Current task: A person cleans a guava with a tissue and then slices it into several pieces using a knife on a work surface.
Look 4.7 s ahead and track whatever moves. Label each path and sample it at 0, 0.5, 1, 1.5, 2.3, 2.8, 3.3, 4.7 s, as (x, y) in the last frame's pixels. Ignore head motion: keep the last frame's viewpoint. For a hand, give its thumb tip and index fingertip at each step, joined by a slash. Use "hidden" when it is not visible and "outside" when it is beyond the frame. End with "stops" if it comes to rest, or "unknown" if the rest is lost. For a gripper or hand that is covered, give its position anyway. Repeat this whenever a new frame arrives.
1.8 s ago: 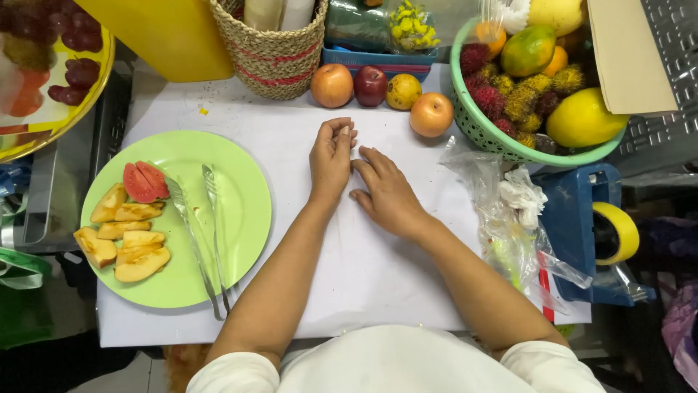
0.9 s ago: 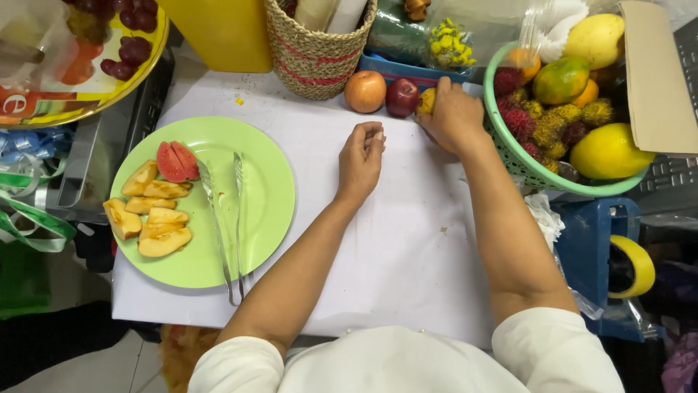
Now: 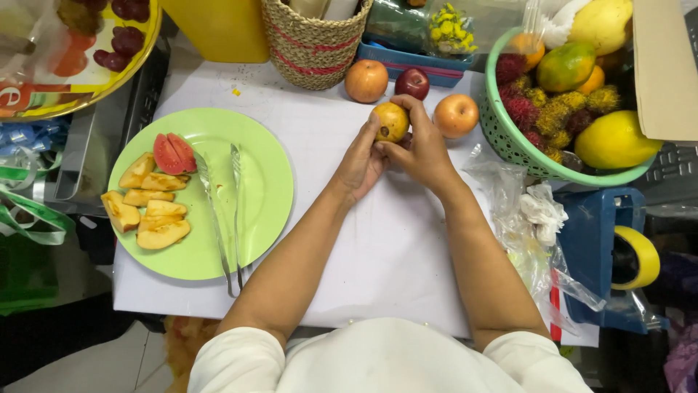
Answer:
yellow guava: (389, 122) (384, 122) (386, 120) (390, 121) (404, 150) (395, 137) (411, 141) (421, 135)
crumpled white tissue: (542, 212) (542, 212) (542, 203) (556, 197) (408, 123) (404, 123) (427, 119) (453, 120)
left hand: (376, 112)/(398, 113) (374, 114)/(384, 110) (371, 114)/(381, 98) (377, 117)/(385, 101) (412, 138)/(419, 132) (401, 130)/(405, 117) (415, 135)/(420, 126) (426, 155)/(412, 106)
right hand: (377, 145)/(392, 99) (372, 215)/(354, 183) (553, 222)/(561, 197) (564, 207)/(576, 203) (426, 131)/(410, 118) (407, 141)/(405, 114) (441, 136)/(431, 115) (452, 132)/(423, 124)

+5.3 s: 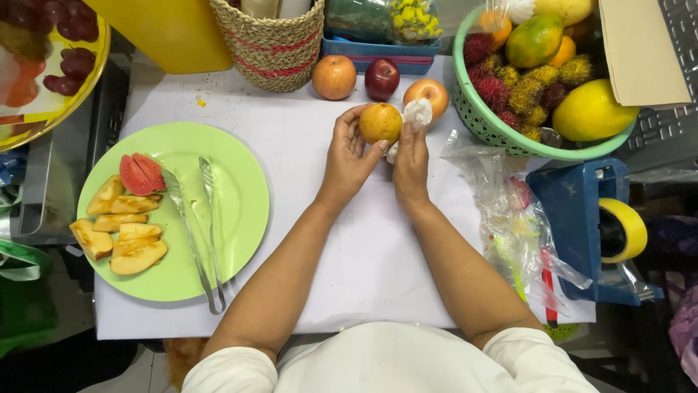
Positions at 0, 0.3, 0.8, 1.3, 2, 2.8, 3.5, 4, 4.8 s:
yellow guava: (380, 123) (364, 122) (374, 135) (370, 146) (368, 134) stops
crumpled white tissue: (414, 116) (392, 124) (405, 121) (381, 122) (411, 101) (530, 177) (547, 187) stops
clear plastic bag: (502, 213) (502, 213) (502, 213) (502, 213) (502, 213) (502, 213) (502, 213) (481, 201) (472, 221)
left hand: (391, 144)/(365, 106) (364, 127)/(347, 91) (387, 162)/(360, 90) (382, 170)/(371, 99) (381, 139)/(361, 106) (382, 143)/(364, 109) (381, 144)/(362, 109) (381, 144)/(359, 108) (382, 142)/(358, 105)
right hand: (413, 126)/(401, 111) (392, 130)/(387, 127) (425, 137)/(409, 112) (390, 131)/(375, 121) (428, 95)/(428, 85) (565, 178)/(555, 185) (525, 233)/(540, 235) (467, 239)/(472, 243) (506, 259)/(520, 257)

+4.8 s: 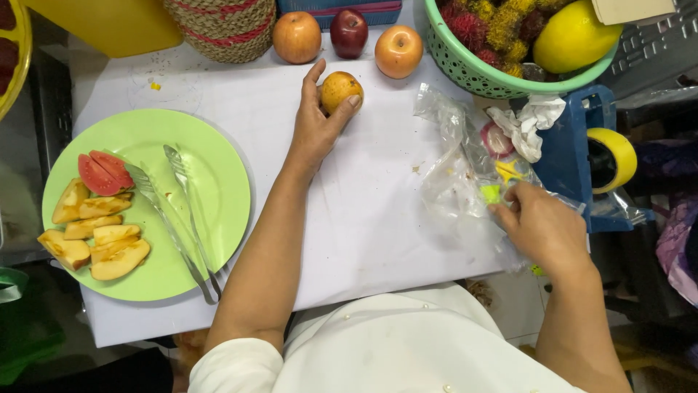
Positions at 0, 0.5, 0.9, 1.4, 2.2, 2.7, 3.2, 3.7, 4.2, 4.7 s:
yellow guava: (341, 93) (342, 94) (399, 132) (410, 116) (402, 118) (466, 137) (480, 140) (485, 147) (423, 152) (309, 193)
clear plastic bag: (458, 169) (458, 169) (469, 169) (468, 168) (455, 158) (460, 182) (456, 180) (451, 185) (452, 198) (403, 169)
green-handled knife: (487, 187) (489, 188) (490, 180) (485, 175) (491, 168) (497, 184) (492, 187) (484, 187) (483, 176) (488, 164)
left hand: (354, 97)/(323, 60) (356, 99)/(323, 60) (400, 136)/(408, 110) (414, 109)/(426, 93) (419, 120)/(408, 107) (487, 152)/(475, 110) (501, 152)/(498, 119) (505, 159)/(506, 131) (432, 166)/(456, 132) (311, 213)/(341, 170)
right hand: (498, 203)/(511, 199) (490, 216)/(507, 207) (490, 210)/(506, 195) (489, 203)/(502, 180) (497, 207)/(505, 178) (491, 208)/(508, 178) (489, 209)/(503, 182) (480, 212)/(495, 196) (486, 213)/(492, 189) (493, 201)/(507, 178)

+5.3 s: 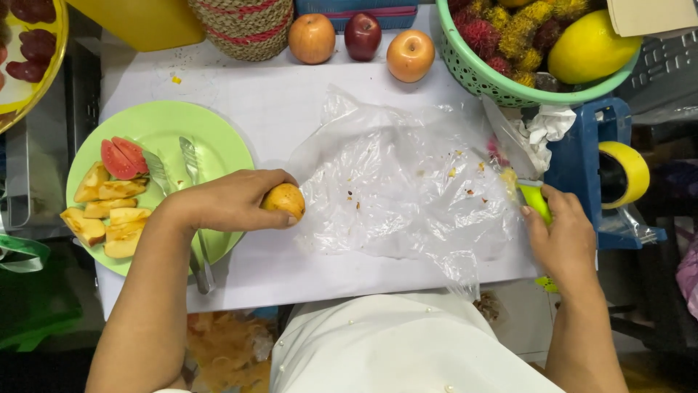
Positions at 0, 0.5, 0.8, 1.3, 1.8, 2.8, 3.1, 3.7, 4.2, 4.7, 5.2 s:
yellow guava: (284, 203) (272, 206) (267, 211) (317, 200) (308, 202) (307, 207) (309, 214) (306, 226) (298, 232) (295, 234) (293, 236)
clear plastic bag: (401, 183) (396, 179) (394, 179) (392, 184) (416, 185) (398, 179) (400, 173) (401, 159) (396, 170) stops
green-handled knife: (525, 175) (526, 175) (516, 167) (515, 172) (587, 157) (521, 174) (433, 218) (470, 203) (425, 211) (450, 201) (487, 196)
left hand: (290, 220)/(291, 203) (281, 225)/(290, 193) (270, 237)/(293, 189) (328, 207)/(313, 198) (316, 210)/(317, 181) (316, 224)/(317, 199) (317, 231)/(319, 197) (314, 244)/(316, 216) (304, 251)/(307, 221) (299, 255)/(305, 225) (300, 257)/(305, 225)
right hand: (530, 209)/(542, 186) (536, 207)/(545, 178) (531, 201)/(536, 170) (524, 205)/(532, 180) (589, 201)/(573, 183) (539, 216)/(522, 212) (453, 247)/(451, 247) (485, 240)/(491, 255) (451, 246)/(460, 253) (470, 237)/(475, 241) (500, 236)/(509, 252)

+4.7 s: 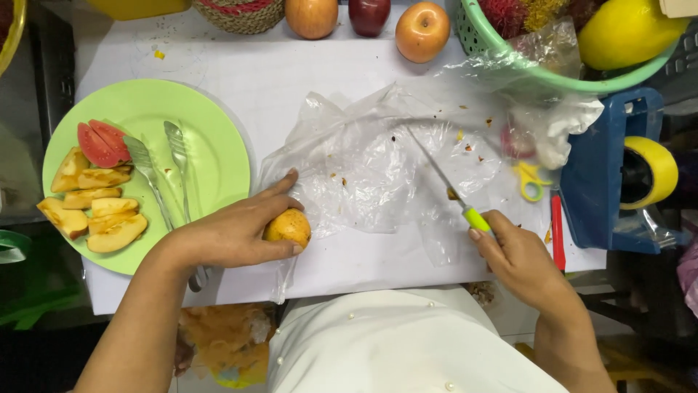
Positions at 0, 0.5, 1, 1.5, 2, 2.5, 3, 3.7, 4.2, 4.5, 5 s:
yellow guava: (288, 229) (286, 231) (294, 225) (345, 165) (376, 164) (383, 151) (378, 150) stops
green-handled knife: (455, 193) (494, 189) (479, 185) (462, 183) (455, 188) (451, 188) (438, 193) (438, 194) (438, 194) (436, 190) (433, 184)
left hand: (293, 253)/(299, 218) (293, 254)/(299, 218) (296, 254)/(311, 204) (341, 176)/(360, 137) (395, 189)/(376, 137) (400, 161)/(372, 128) (398, 160)/(368, 132) (394, 164)/(369, 134) (394, 164)/(371, 136) (394, 161)/(369, 134) (392, 160)/(366, 132)
right hand: (474, 233)/(478, 236) (506, 232)/(514, 248) (498, 226)/(487, 230) (484, 221)/(472, 211) (477, 227)/(475, 206) (470, 222)/(471, 202) (454, 226)/(458, 209) (449, 225)/(454, 209) (448, 221)/(454, 207) (446, 219)/(453, 207) (443, 215)/(451, 204)

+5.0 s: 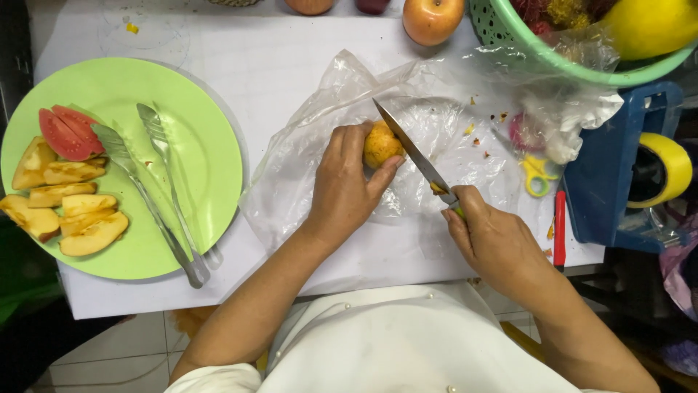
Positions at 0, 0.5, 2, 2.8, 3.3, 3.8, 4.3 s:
green-handled knife: (438, 182) (431, 176) (423, 173) (414, 167) (412, 169) (409, 172) (403, 175)
right hand: (449, 215)/(456, 203) (444, 207)/(453, 197) (433, 206)/(444, 197) (425, 198)/(433, 196) (423, 197)/(432, 197) (416, 194)/(426, 195) (410, 198)/(422, 200)

